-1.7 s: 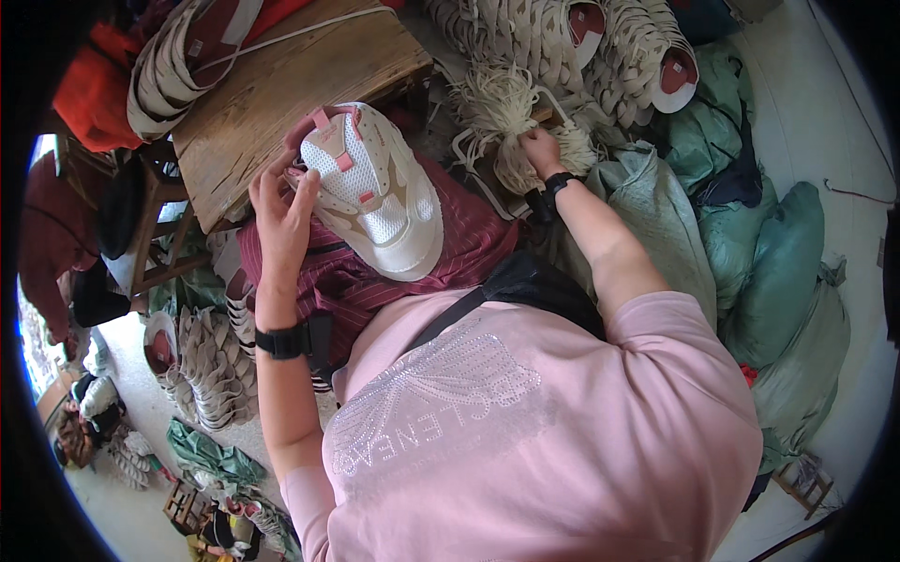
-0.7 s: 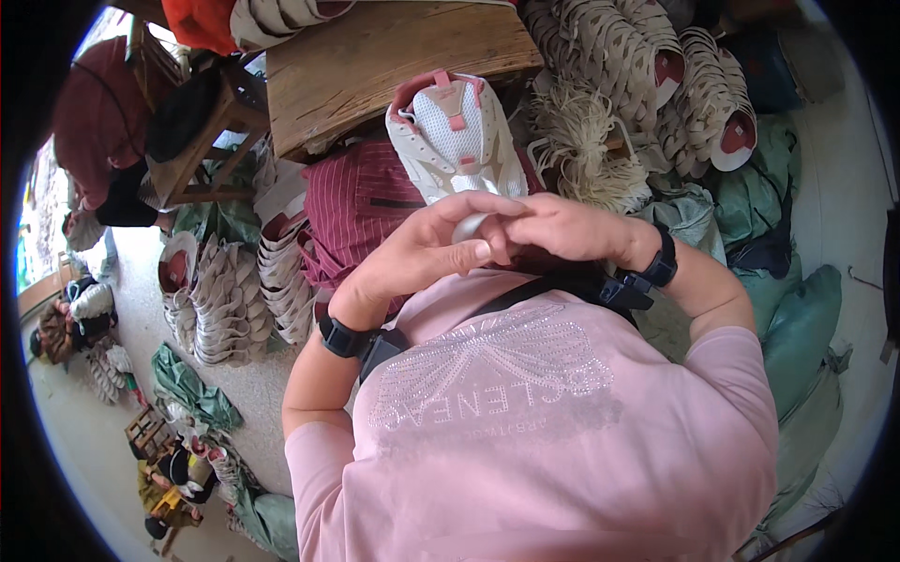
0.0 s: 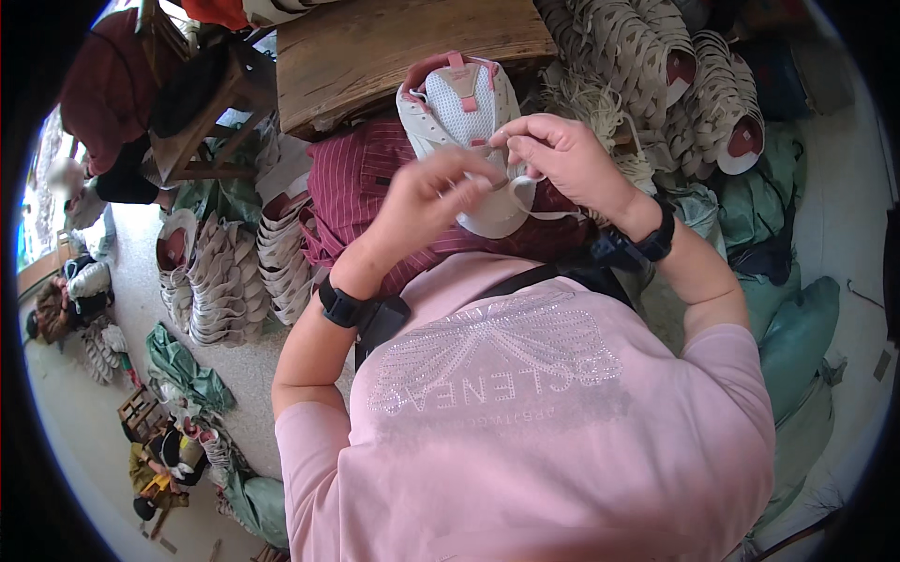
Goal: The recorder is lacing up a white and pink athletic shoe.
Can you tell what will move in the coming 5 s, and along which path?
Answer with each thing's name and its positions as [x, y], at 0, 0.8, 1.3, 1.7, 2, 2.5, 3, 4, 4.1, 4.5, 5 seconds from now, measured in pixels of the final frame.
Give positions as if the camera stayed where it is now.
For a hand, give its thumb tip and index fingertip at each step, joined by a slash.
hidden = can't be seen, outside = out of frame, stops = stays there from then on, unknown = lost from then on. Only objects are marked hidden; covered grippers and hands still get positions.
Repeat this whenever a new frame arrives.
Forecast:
white flat shoelace: [517, 183] [482, 186] [502, 144] [503, 140] [498, 143] [500, 141] [486, 152] [479, 139] [483, 140] [428, 145] [463, 154]
left hand: [486, 194]/[499, 180] [471, 165]/[476, 143] [471, 164]/[477, 139] [472, 163]/[479, 138] [470, 165]/[472, 141] [473, 164]/[468, 145] [470, 166]/[466, 145] [468, 163]/[465, 135] [464, 159]/[467, 137] [251, 184]/[257, 156] [228, 326]/[228, 330]
right hand: [511, 144]/[497, 137] [498, 147]/[502, 137] [499, 147]/[503, 136] [493, 148]/[493, 139] [490, 141]/[493, 134] [487, 146]/[492, 135] [486, 155]/[494, 142] [484, 147]/[480, 140] [482, 146]/[481, 138] [506, 150]/[503, 139] [611, 159]/[607, 158]

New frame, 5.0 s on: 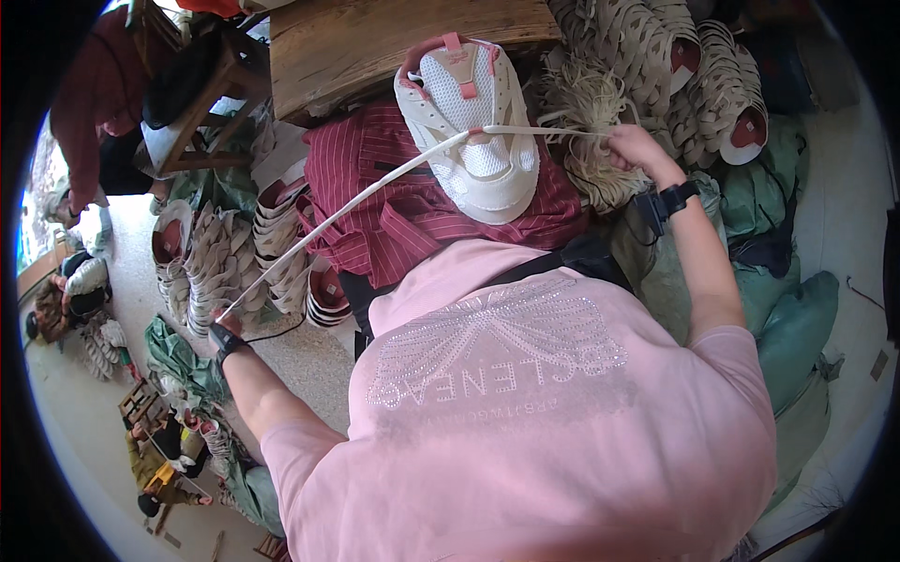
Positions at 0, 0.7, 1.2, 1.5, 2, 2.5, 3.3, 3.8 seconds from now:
white flat shoelace: [457, 139] [457, 135] [461, 136] [460, 139] [461, 134] [490, 130] [504, 130] [500, 127]
left hand: [223, 323]/[224, 327] [252, 168]/[257, 158] [445, 143]/[444, 154] [451, 141]/[451, 153] [446, 146]/[438, 136] [442, 150]/[444, 124] [474, 82]/[469, 77] [488, 113]/[484, 100]
right hand: [609, 143]/[605, 142] [621, 109]/[614, 108] [501, 121]/[506, 126] [493, 125]/[494, 119] [504, 125]/[500, 113] [513, 116]/[492, 97] [517, 123]/[501, 101] [511, 124]/[513, 108]

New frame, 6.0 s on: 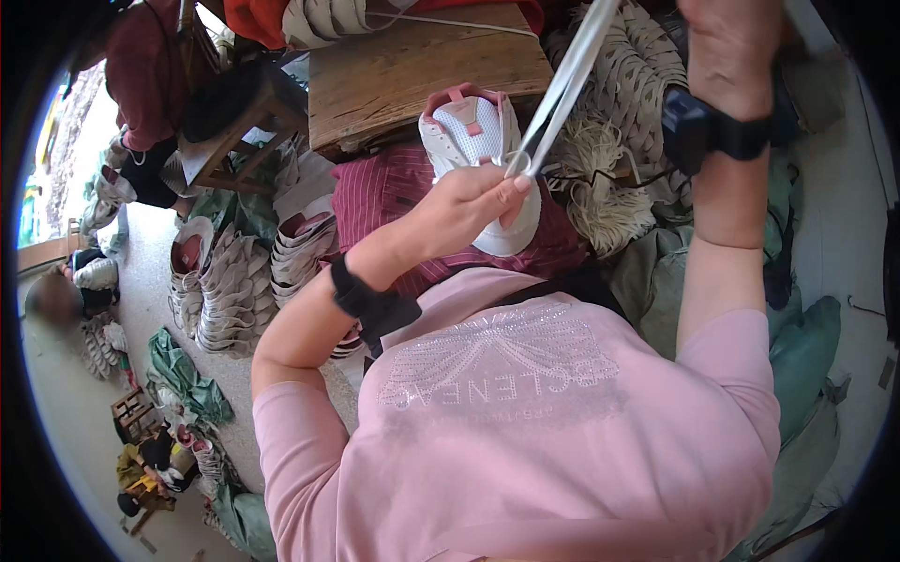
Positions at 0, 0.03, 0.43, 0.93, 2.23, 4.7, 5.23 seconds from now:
white and pink athletic shoe: [475, 155] [475, 155] [475, 155] [476, 171] stops
white flat shoelace: [551, 112] [542, 107] [465, 131] [461, 167] [472, 173] [474, 161] [478, 169]
left hand: [520, 182]/[514, 212] [516, 174]/[510, 210] [409, 127]/[412, 160] [403, 130]/[414, 161] [461, 111]/[453, 127] outside/[376, 33] [334, 21]/[341, 79]

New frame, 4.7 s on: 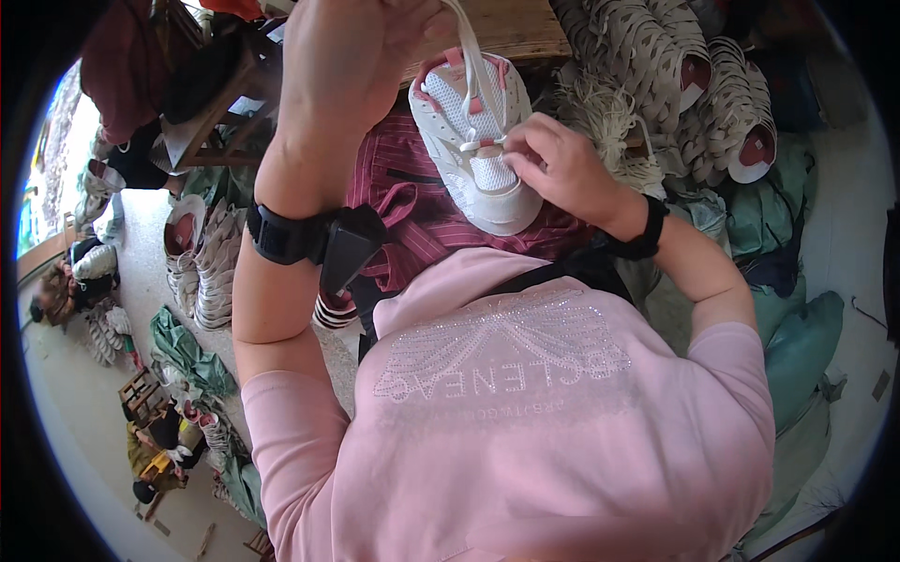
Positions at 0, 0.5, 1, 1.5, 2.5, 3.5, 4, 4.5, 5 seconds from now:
white flat shoelace: [472, 138] [478, 145] [457, 133] [477, 127] [473, 132] [475, 133] [483, 134] [481, 127] [453, 134]
left hand: outside outside/[308, 51] outside/[248, 82] [200, 139]/[210, 119] [400, 122]/[419, 125] [452, 148]/[442, 146] [448, 142]/[449, 122] [461, 114]/[458, 116] [472, 68]/[476, 68]
right hand: [511, 180]/[511, 168] [514, 150]/[516, 151] [488, 131]/[474, 108] outside [534, 113]/[528, 118] [516, 126]/[521, 118] [524, 119]/[510, 105] [505, 116]/[517, 108] [495, 136]/[498, 140]

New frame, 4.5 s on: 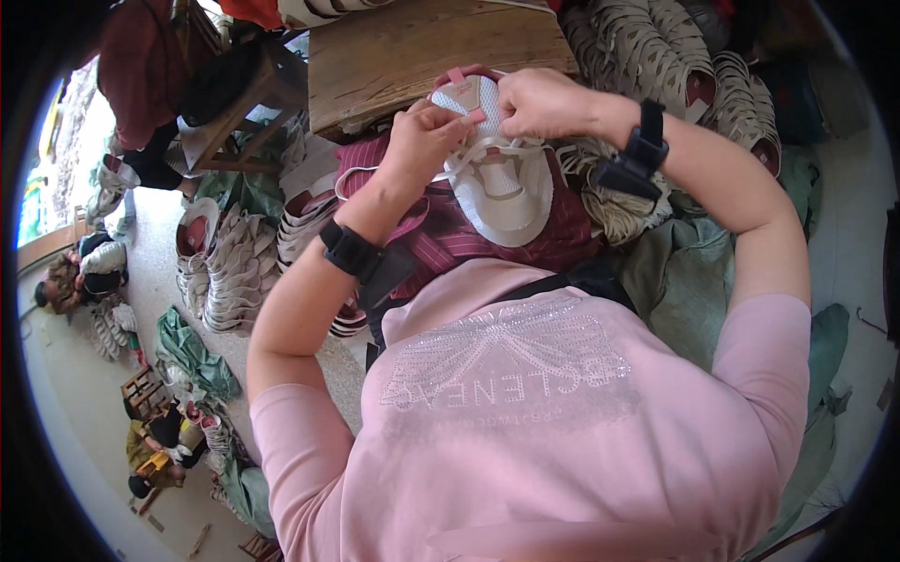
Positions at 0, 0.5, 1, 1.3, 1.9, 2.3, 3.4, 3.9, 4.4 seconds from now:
white flat shoelace: [489, 143] [463, 150] [485, 140] [486, 136] [485, 136] [486, 139] [492, 139] [488, 137] [485, 137]
left hand: [470, 130]/[466, 133] [480, 87]/[484, 87] [485, 141]/[490, 143] [318, 138]/[321, 141] [226, 177]/[228, 186] [355, 134]/[339, 120] [464, 148]/[451, 131] [454, 144]/[444, 129] [418, 150]/[413, 162]
right hand: [512, 132]/[523, 125] [502, 151]/[504, 155] [481, 78]/[468, 95] [642, 71]/[629, 67] [744, 85]/[738, 76] [709, 65]/[699, 58] [700, 60]/[695, 47] [515, 139]/[515, 124] [527, 119]/[532, 113]

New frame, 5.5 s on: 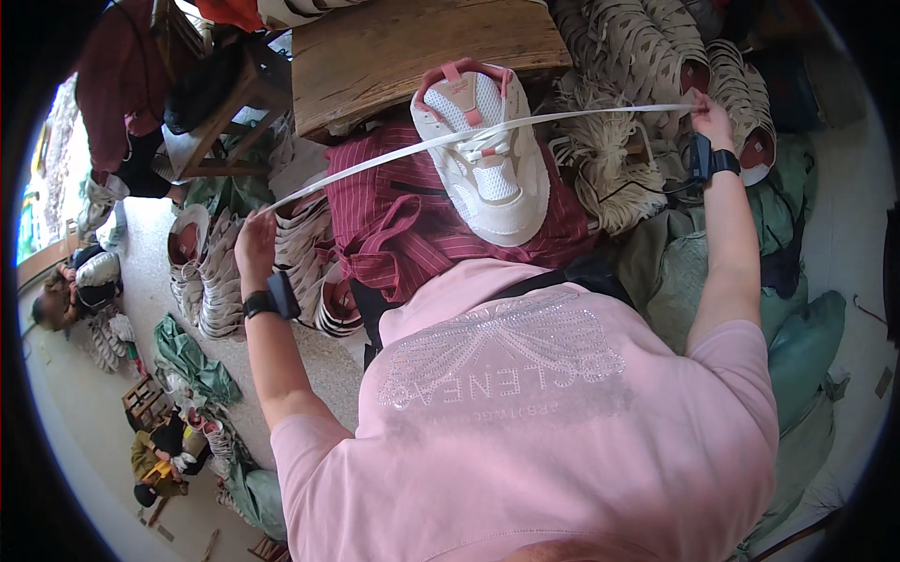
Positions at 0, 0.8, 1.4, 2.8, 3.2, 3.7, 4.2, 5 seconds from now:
white flat shoelace: [478, 133] [479, 135] [472, 139] [473, 140] [468, 144] [501, 135] [467, 133] [480, 136]
left hand: [248, 221]/[254, 215] [430, 147]/[443, 155] [432, 142]/[439, 153] [442, 126]/[445, 129] [429, 103]/[447, 113] [487, 115]/[492, 100] [397, 79]/[397, 69] [447, 126]/[462, 123]
right hand: [694, 90]/[689, 83] [516, 121]/[520, 125] [506, 121]/[509, 114] [489, 120]/[501, 112] [449, 103]/[459, 111] [516, 112]/[506, 95] [515, 117]/[507, 103] [491, 107]/[490, 101]

